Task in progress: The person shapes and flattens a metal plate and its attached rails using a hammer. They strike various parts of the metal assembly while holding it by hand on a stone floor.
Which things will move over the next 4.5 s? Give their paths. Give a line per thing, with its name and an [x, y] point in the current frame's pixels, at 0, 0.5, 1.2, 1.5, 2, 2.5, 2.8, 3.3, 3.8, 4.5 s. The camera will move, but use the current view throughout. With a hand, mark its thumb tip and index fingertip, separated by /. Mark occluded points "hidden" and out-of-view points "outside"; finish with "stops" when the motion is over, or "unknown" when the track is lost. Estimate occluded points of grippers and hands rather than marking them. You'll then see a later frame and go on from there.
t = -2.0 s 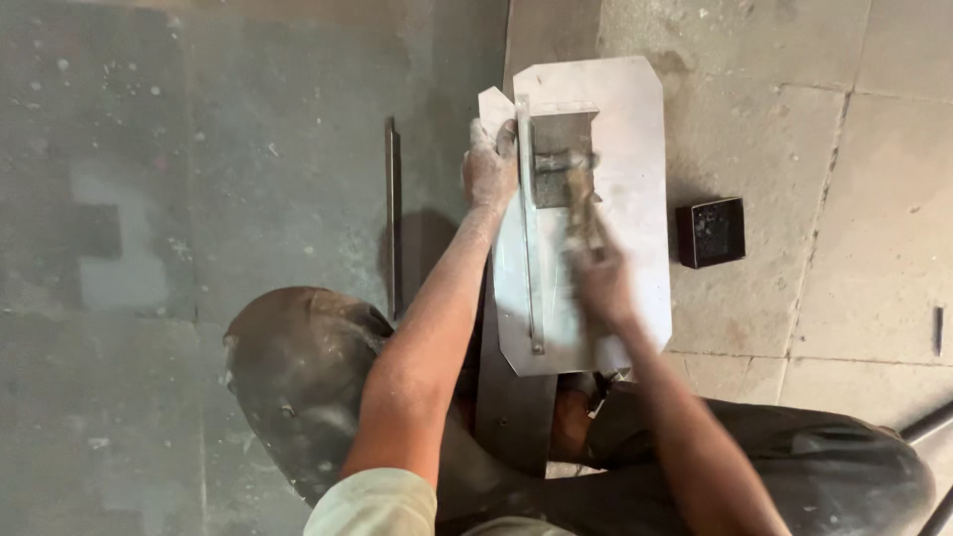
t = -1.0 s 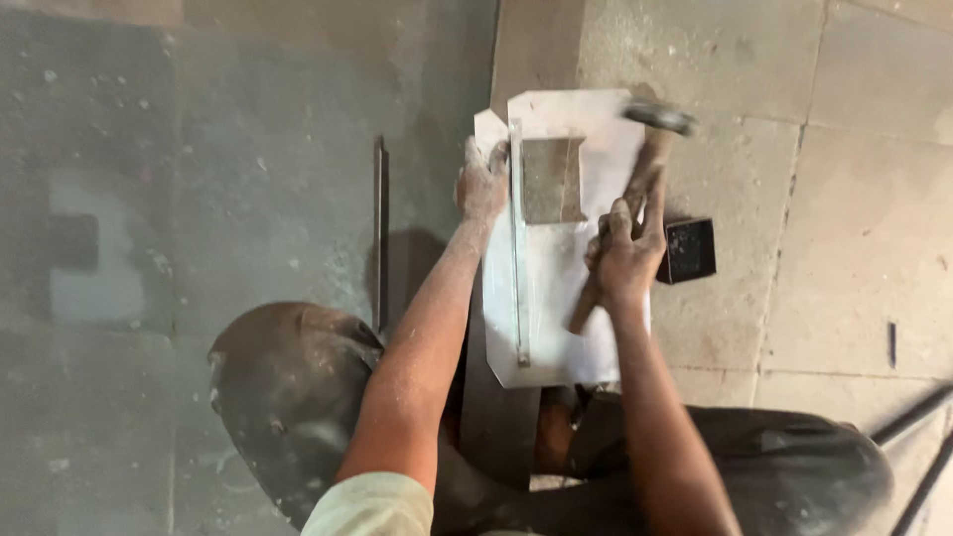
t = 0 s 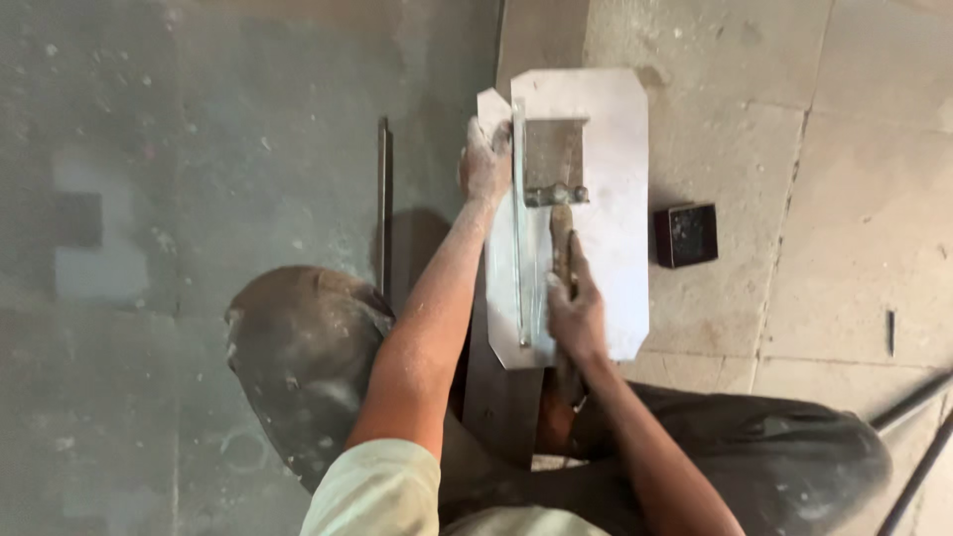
ball-peen hammer with wooden handle: [563, 265] [585, 237] [560, 214] [558, 212] [626, 238] [588, 269] [627, 260] [583, 235] [558, 227] [595, 185]
right hand: [553, 272]/[585, 225] [578, 251]/[577, 261] [569, 219]/[562, 223] [559, 211]/[555, 225] [597, 263]/[603, 270] [558, 276]/[572, 280] [579, 259]/[580, 263] [578, 237]/[580, 247] [563, 221]/[565, 231] [574, 200]/[577, 212]

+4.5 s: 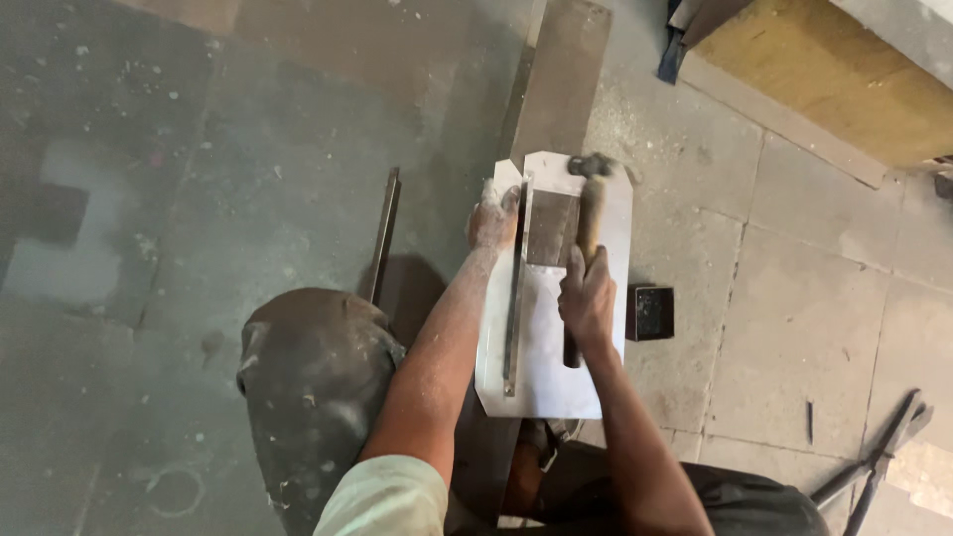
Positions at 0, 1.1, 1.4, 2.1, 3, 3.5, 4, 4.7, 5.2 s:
metal plate with rectangular cutout and attached rail: [554, 286] [555, 275] [552, 276] [545, 284] [516, 273] [509, 255] [500, 245] [496, 245] [503, 239]
ball-peen hammer with wooden handle: [587, 246] [574, 295] [548, 306] [609, 332] [588, 326] [591, 296] [616, 228] [582, 268] [587, 297]
left hand: [515, 191]/[489, 180] [513, 184]/[486, 172] [513, 184]/[486, 171] [509, 184]/[477, 174] [500, 185]/[510, 191] [485, 195]/[455, 186] [484, 183]/[447, 174] [483, 180]/[446, 170] [482, 186]/[425, 165]
right hand: [569, 257]/[568, 268] [551, 295]/[557, 310] [544, 307]/[552, 314] [581, 351]/[585, 348] [566, 327]/[566, 320] [568, 308]/[585, 301] [603, 245]/[630, 209] [575, 285]/[594, 235] [578, 316]/[599, 272]

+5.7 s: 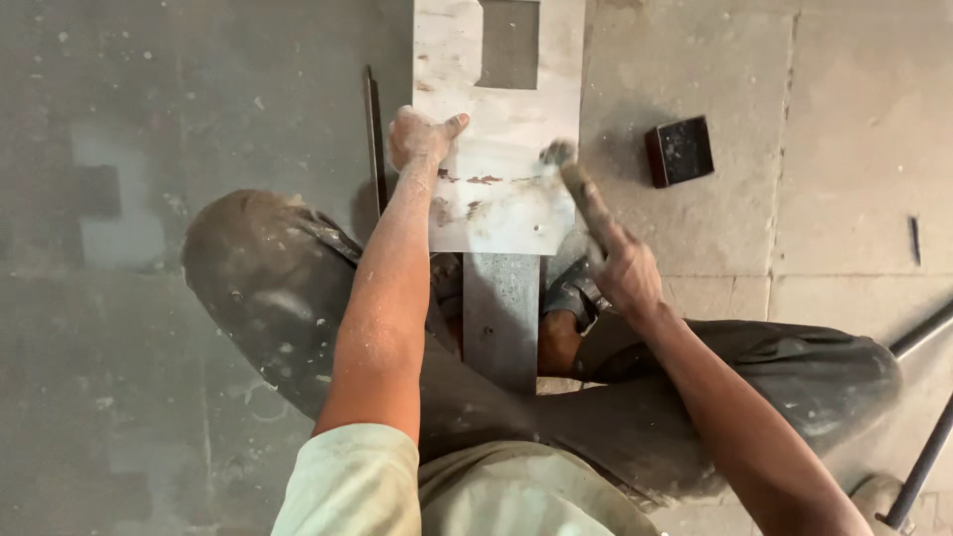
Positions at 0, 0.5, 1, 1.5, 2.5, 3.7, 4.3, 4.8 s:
metal plate with rectangular cutout and attached rail: [499, 107] [496, 104] [598, 81] [523, 99] [528, 139] [495, 138] [511, 118] [511, 118]
ball-peen hammer with wooden handle: [593, 213] [634, 221] hidden hidden hidden hidden [615, 230] [615, 230]
long narrow metal rail: [375, 144] [375, 144] [375, 144] [375, 144] [375, 144] [375, 144] [352, 137] outside
left hand: [467, 125]/[419, 123] [449, 94]/[409, 103] [433, 46]/[491, 79] [442, 110]/[446, 130] [434, 45]/[458, 86] [455, 105]/[411, 111] [356, 135]/[336, 133] outside
right hand: [588, 243]/[593, 189] [626, 243]/[629, 197] [643, 159]/[634, 163] [585, 133]/[584, 149] [595, 96]/[594, 121] [551, 103]/[554, 107] [639, 151]/[653, 136] [684, 164]/[690, 162]

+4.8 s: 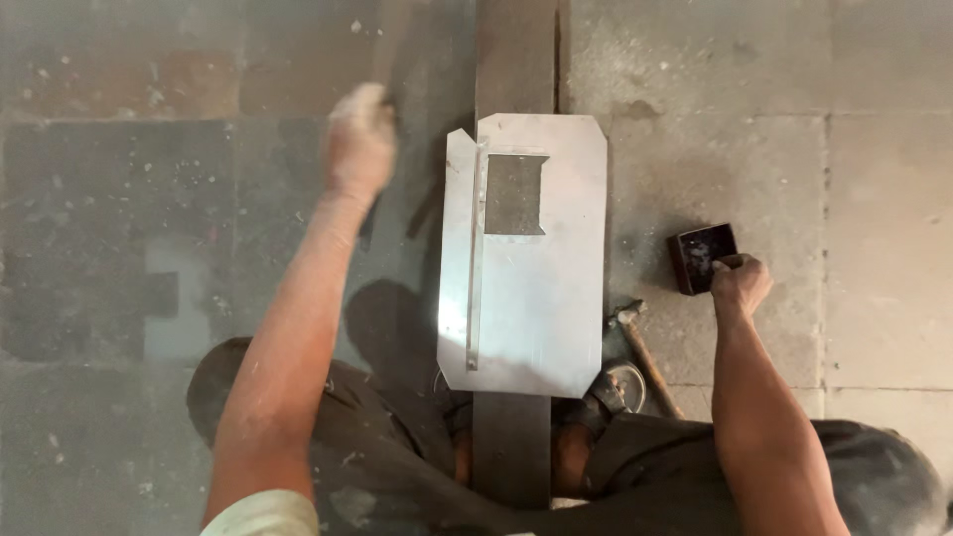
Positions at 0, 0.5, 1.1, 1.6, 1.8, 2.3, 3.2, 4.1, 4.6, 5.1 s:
metal plate with rectangular cutout and attached rail: [524, 253] [524, 253] [522, 264] [513, 276] [508, 281] [505, 266] [501, 240] [497, 258] [491, 250] [488, 252]
long narrow metal rail: [380, 82] [533, 247] [522, 284] [522, 284] [522, 284] [522, 284] [522, 284] [536, 274] [525, 256] [523, 261]
left hand: [384, 112]/[383, 99] [542, 308]/[558, 281] [449, 290]/[456, 276] [449, 235]/[435, 251] [449, 239]/[431, 254] [445, 231]/[430, 244] [435, 168]/[416, 172] [539, 249]/[544, 229] [519, 291]/[510, 201] [521, 291]/[514, 207]
right hand: [717, 263]/[724, 261] [815, 186]/[820, 174] [633, 168]/[633, 158] [579, 164]/[575, 157] [549, 137]/[547, 132] [568, 170]/[576, 173] [540, 249]/[545, 243] [544, 239]/[553, 228] [519, 256]/[532, 210] [517, 269]/[528, 208]

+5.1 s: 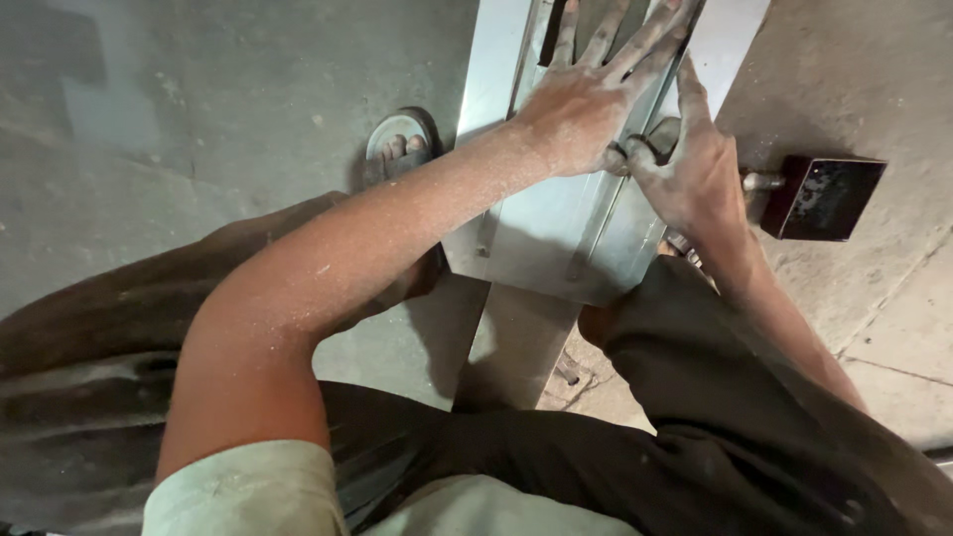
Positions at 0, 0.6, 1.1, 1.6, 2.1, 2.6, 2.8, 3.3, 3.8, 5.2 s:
metal plate with rectangular cutout and attached rail: [596, 104] [599, 110] [600, 108] [603, 109] [592, 109] [595, 122] [593, 124] [592, 122] [595, 122] [600, 102]
ball-peen hammer with wooden handle: [756, 183] [756, 183] [756, 183] [756, 183] [746, 220] [738, 248] [831, 149] [845, 2] [722, 187] [733, 190]
long narrow metal rail: [628, 127] [631, 130] [633, 127] [631, 127] [619, 130] [619, 140] [615, 147] [613, 145] [619, 141] [628, 127]
left hand: [618, 175]/[669, 39] [616, 164]/[670, 41] [617, 189]/[672, 44] [613, 190]/[669, 47] [612, 189]/[660, 46] [617, 198]/[664, 54] [615, 203]/[661, 62] [613, 196]/[658, 53] [614, 200]/[660, 54] [623, 191]/[670, 42]
right hand: [634, 148]/[699, 51] [636, 152]/[696, 55] [634, 161]/[690, 65] [636, 163]/[695, 69] [728, 177]/[757, 164] [710, 251]/[748, 254] [802, 169]/[812, 157] [786, 40]/outside [712, 161]/[732, 162] outside

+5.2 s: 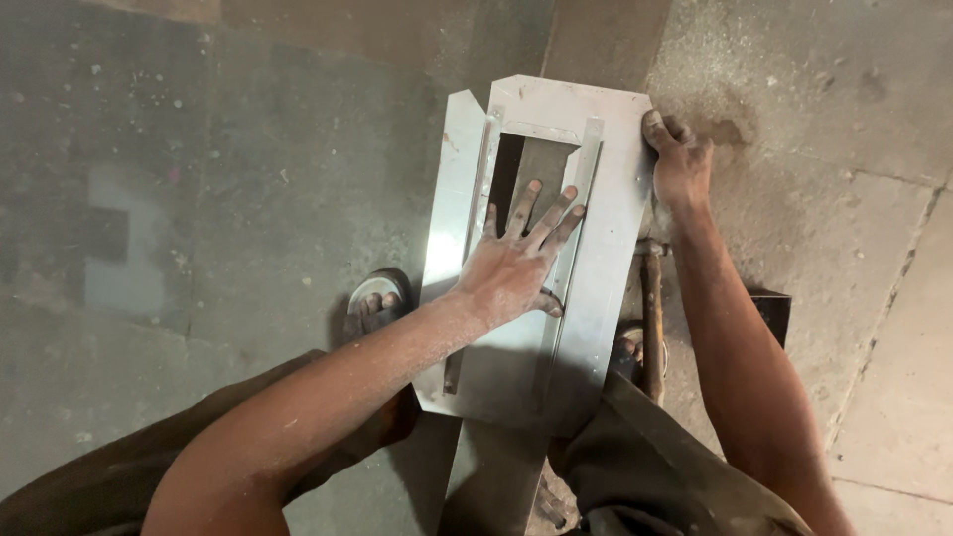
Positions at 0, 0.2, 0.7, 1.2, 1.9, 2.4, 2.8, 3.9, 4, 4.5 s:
ball-peen hammer with wooden handle: [652, 316] [652, 316] [695, 287] [704, 225] [662, 315] stops
right hand: [651, 113]/[641, 121] [676, 180]/[696, 174] [679, 278]/[713, 242] [690, 209]/[729, 158] [692, 190]/[694, 171] [686, 108]/[668, 125] [658, 101]/[647, 110] [650, 131]/[632, 116] [647, 124]/[630, 104] [620, 116]/[601, 102]

